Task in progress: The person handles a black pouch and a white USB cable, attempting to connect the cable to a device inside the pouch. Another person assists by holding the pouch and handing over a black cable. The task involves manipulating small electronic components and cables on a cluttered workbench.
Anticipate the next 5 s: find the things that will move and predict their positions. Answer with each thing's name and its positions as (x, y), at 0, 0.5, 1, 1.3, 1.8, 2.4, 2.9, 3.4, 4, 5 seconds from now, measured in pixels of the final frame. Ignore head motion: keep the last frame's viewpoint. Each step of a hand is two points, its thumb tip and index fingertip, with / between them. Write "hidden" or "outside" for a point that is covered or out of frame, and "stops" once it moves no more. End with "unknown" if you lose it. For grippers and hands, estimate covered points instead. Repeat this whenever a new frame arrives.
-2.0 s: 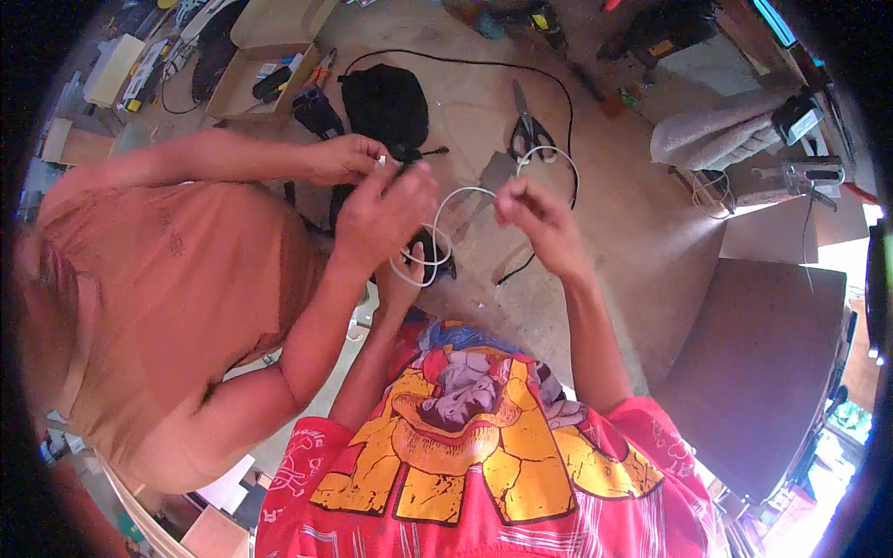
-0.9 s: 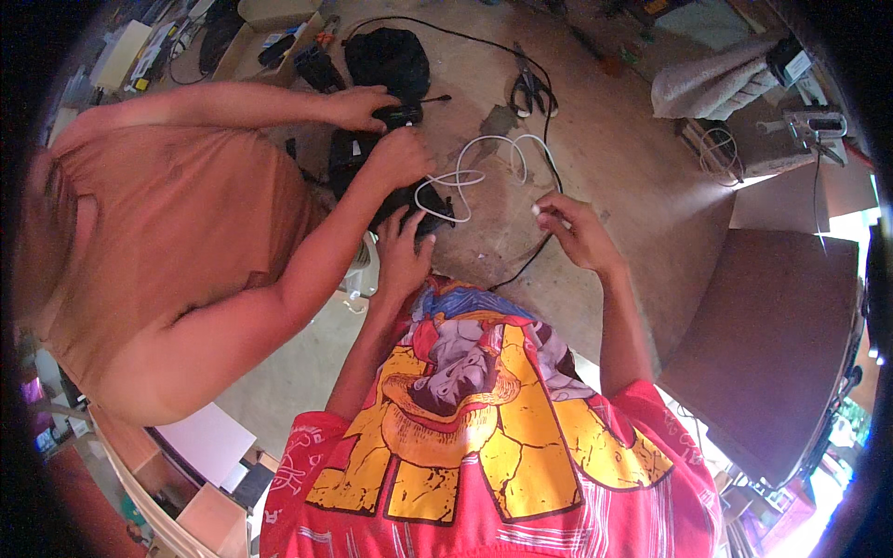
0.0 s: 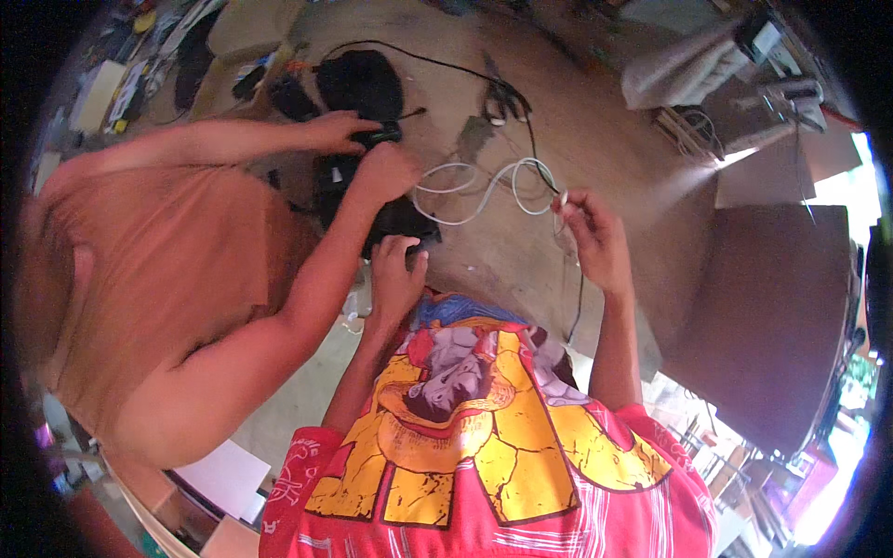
white USB cable: (500, 176) (519, 180) (502, 178) (526, 153) (506, 243) (449, 205) (517, 187) (533, 188) (542, 191) (537, 180)
left hand: (422, 257)/(415, 241) (527, 201)/(527, 196) (544, 229)/(545, 237) (532, 257)/(528, 265) (468, 284)/(468, 271) (445, 224)/(424, 186) (448, 277)/(450, 249) (343, 184)/(293, 179) (343, 189)/(307, 178) (344, 147)/(350, 151)
right hand: (565, 207)/(558, 203) (634, 226)/(625, 222) (556, 229)/(563, 211) (602, 185)/(597, 177) (743, 198)/(740, 186) (462, 203)/(457, 195) (386, 188)/(390, 182) (391, 191)/(392, 187) (395, 183)/(393, 178) (369, 183)/(375, 189)

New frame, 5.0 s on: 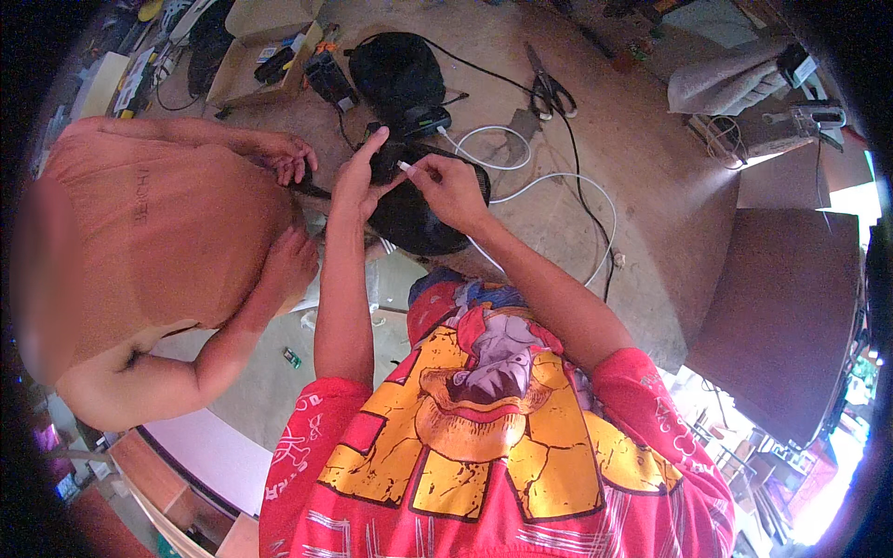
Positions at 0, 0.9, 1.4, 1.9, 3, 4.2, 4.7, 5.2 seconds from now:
white USB cable: (579, 177) (585, 175) (591, 176) (596, 176) (598, 180) (583, 173) stops
left hand: (384, 131)/(389, 135) (398, 143)/(380, 145) (392, 148)/(370, 154) (390, 157)/(367, 159) (388, 159)/(352, 167) (388, 189)/(346, 171) stops
right hand: (411, 169)/(415, 175) (409, 170)/(413, 173) (404, 173)/(408, 181) (399, 182)/(403, 188) (393, 195)/(405, 196) (441, 209)/(442, 205) (442, 200)/(444, 197) (440, 200)/(444, 197)

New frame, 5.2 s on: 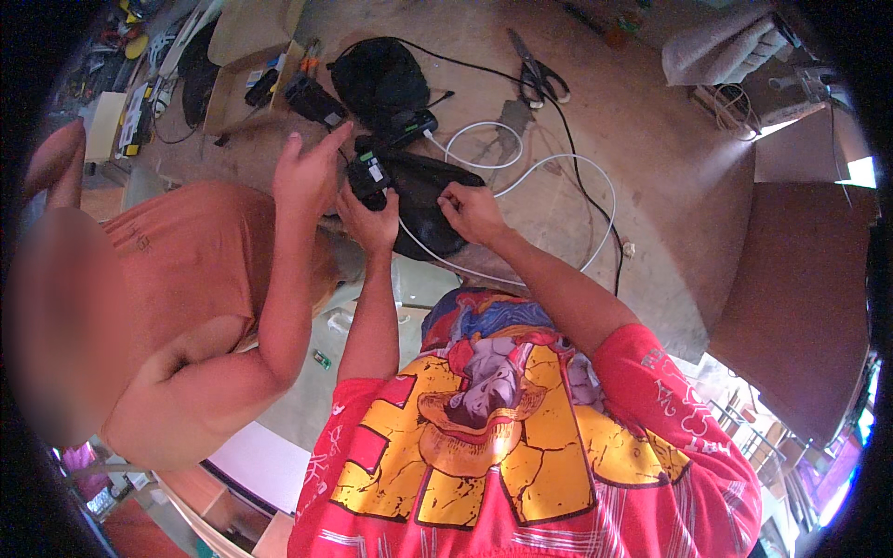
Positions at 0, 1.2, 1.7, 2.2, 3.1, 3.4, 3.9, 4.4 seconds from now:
white USB cable: (583, 158) (583, 158) (583, 158) (583, 158) (583, 158) (585, 157) (583, 176) (643, 133)
left hand: (389, 192)/(348, 178) (392, 190)/(360, 179) (398, 103)/(393, 96) (419, 107)/(412, 108) (411, 86)/(400, 86) (434, 134)/(424, 130) (406, 117)/(396, 118) (390, 78)/(381, 86)
right hand: (442, 203)/(446, 200) (439, 203)/(443, 199) (439, 204)/(443, 202) (438, 202)/(442, 199) (440, 219)/(438, 210) (560, 193)/(558, 164) (581, 172)/(588, 164) (659, 174)/(642, 158)

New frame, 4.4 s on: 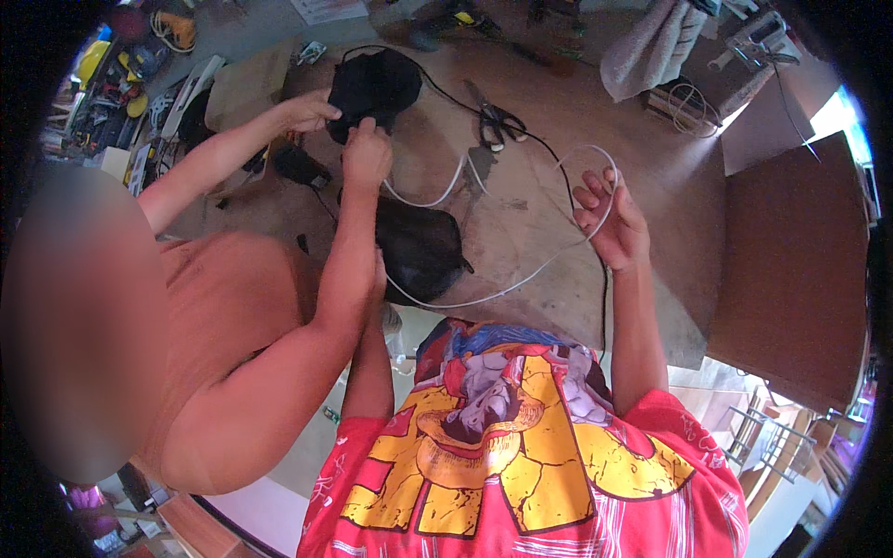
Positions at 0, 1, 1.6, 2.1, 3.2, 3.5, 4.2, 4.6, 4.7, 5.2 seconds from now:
white USB cable: (597, 148) (550, 150) stops
left hand: (376, 138)/(369, 146) (411, 137)/(405, 136) (435, 249)/(432, 250) (391, 192)/(391, 188) (385, 222)/(355, 239) (386, 226)/(351, 235) (386, 228)/(343, 234) (388, 226)/(341, 229) (387, 228)/(340, 234) (388, 227)/(347, 230)
right hand: (622, 185)/(605, 175) (540, 262)/(543, 252) (504, 306)/(498, 287) (403, 282)/(402, 268) (393, 252)/(400, 251) stops

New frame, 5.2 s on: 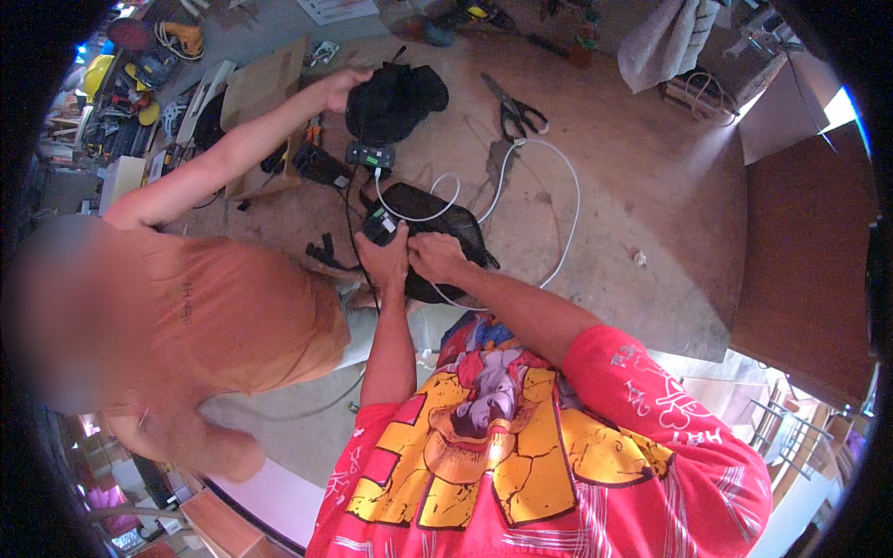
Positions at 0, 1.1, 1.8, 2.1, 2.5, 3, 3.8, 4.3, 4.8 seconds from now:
white USB cable: (558, 149) (558, 149) (544, 157) (541, 159) (538, 156) (545, 154) (557, 158) stops
black device with green sticker: (371, 156) (371, 156) (353, 195) (350, 193) (357, 190) (356, 196) (385, 156) (399, 159) (409, 151)
left hand: (403, 224)/(364, 228) (402, 231)/(361, 227) (382, 202)/(370, 203) (393, 199)/(391, 203) (409, 196)/(417, 203) (400, 197)/(410, 202) (430, 215)/(433, 220) (386, 146)/(384, 148) (403, 184)/(418, 178)
right hand: (411, 254)/(414, 250) (507, 206)/(522, 202) (380, 184)/(383, 184) (384, 172)/(392, 172) (387, 152)/(397, 163) (377, 154)/(393, 171) (395, 122)/(403, 125) (410, 127)/(416, 136) (419, 122)/(423, 125)

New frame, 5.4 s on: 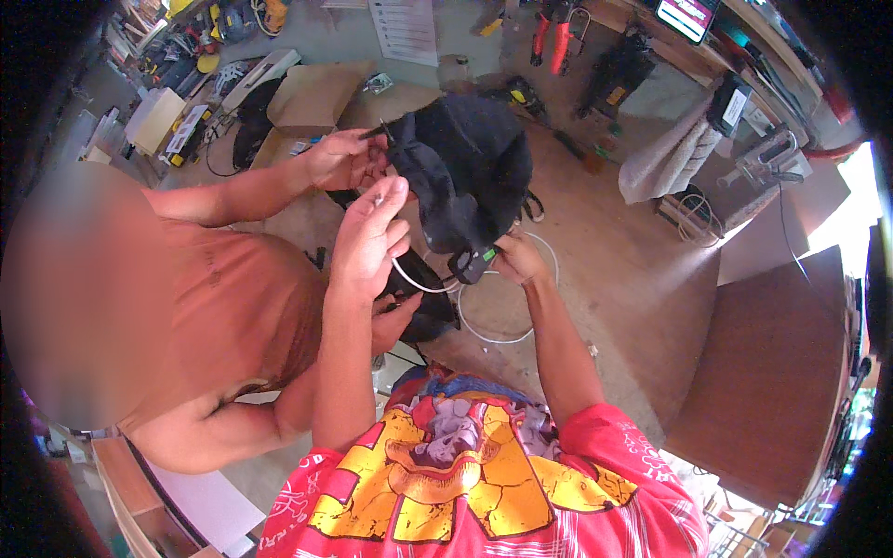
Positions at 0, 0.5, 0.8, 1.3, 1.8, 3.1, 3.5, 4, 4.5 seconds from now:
white USB cable: (550, 251) (555, 273) (547, 310) (533, 311) (528, 317) (502, 238) (511, 239) (495, 243) (495, 243)
black device with green sticker: (476, 262) hidden hidden hidden hidden hidden hidden (497, 273) (497, 273)
black fabric pouch: (460, 170) (465, 214) (502, 264) (491, 234) (481, 227) (540, 298) (524, 290) (560, 274) (601, 256)
long black cable: (305, 360) (305, 360) (305, 360) (305, 360) (305, 360) (305, 360) (305, 360) (405, 324) (502, 287)
left hand: (396, 182)/(406, 182) (474, 233)/(475, 225) (497, 252)/(494, 243) (493, 259)/(488, 249) (477, 253)/(477, 239) (508, 292)/(509, 284) (492, 269)/(486, 254) (505, 301)/(503, 284) (489, 301)/(485, 293)
right hand: (484, 232)/(471, 213) (536, 221)/(539, 196) (504, 222)/(499, 200) (512, 246)/(512, 231) (502, 256)/(497, 248) (532, 279)/(526, 272) (532, 262)/(536, 248) (564, 224)/(587, 225) (629, 199)/(621, 195)

